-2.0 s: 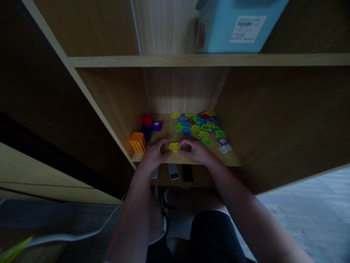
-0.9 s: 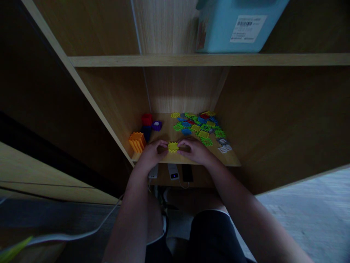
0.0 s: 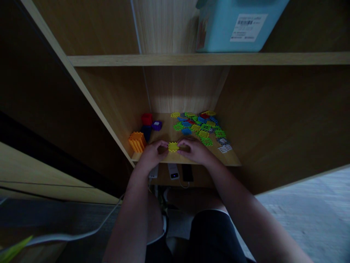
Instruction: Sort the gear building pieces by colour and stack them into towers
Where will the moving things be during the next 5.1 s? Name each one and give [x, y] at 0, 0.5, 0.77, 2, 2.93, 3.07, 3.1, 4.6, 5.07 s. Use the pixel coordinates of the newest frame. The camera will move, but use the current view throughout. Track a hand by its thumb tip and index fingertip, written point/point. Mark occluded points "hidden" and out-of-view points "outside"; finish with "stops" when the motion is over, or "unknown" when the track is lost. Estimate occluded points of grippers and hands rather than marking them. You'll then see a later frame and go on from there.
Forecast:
right hand: [178, 151]/[177, 148] [178, 151]/[177, 148] [178, 152]/[177, 148] [182, 146]/[179, 144] [178, 152]/[177, 143] [178, 152]/[177, 143] [178, 152]/[177, 143] [181, 146]/[180, 140] [180, 146]/[180, 140]

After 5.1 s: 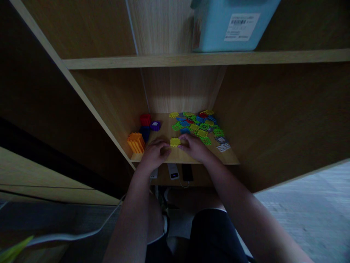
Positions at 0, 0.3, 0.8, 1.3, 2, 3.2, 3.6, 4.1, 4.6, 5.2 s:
yellow gear piece: [202, 134] [202, 134] [202, 134] [202, 134] hidden [191, 135] [176, 143] [175, 146] stops
right hand: [179, 146]/[179, 140] [179, 146]/[179, 141] [179, 147]/[178, 142] [179, 147]/[178, 141] [194, 137]/[197, 137] [191, 139]/[193, 134] [179, 150]/[180, 143] [181, 147]/[178, 145] [182, 145]/[180, 145] [179, 151]/[178, 146]

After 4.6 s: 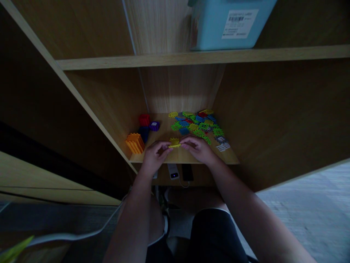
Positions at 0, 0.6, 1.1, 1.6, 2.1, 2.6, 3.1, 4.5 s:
yellow gear piece: [174, 146] [175, 147] [176, 148] [176, 146] [176, 147] [177, 147] [176, 148] [182, 146]

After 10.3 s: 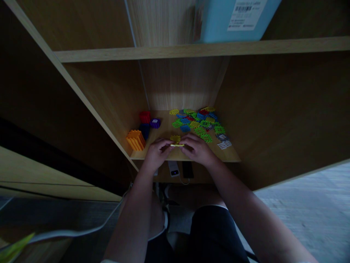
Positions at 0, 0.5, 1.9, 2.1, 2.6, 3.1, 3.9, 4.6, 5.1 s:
yellow gear piece: [177, 145] [177, 145] [175, 135] stops
left hand: [174, 146]/[175, 144] [173, 147]/[174, 146] [168, 142]/[166, 135] [167, 143]/[167, 139] [168, 144]/[170, 141] [168, 143]/[171, 141] [168, 144]/[171, 141] [172, 143]/[170, 149] [171, 143]/[170, 148]
right hand: [181, 147]/[178, 146] [180, 147]/[178, 145] [180, 142]/[180, 138] [180, 141]/[180, 136] [179, 143]/[179, 137] [179, 144]/[178, 137] [179, 144]/[178, 137] [210, 125]/[210, 122] [206, 126]/[207, 124]

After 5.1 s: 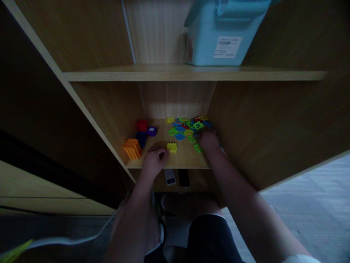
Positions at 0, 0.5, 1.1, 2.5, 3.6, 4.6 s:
yellow gear piece: hidden hidden [203, 128] [175, 149] stops
left hand: [167, 152]/[166, 157] [167, 151]/[166, 156] [166, 150]/[166, 153] [174, 150]/[175, 150] stops
right hand: [200, 134]/[202, 133] [207, 130]/[204, 128] [208, 126]/[207, 124] [179, 147]/[178, 146] [179, 145]/[177, 148] [177, 149]/[175, 149]

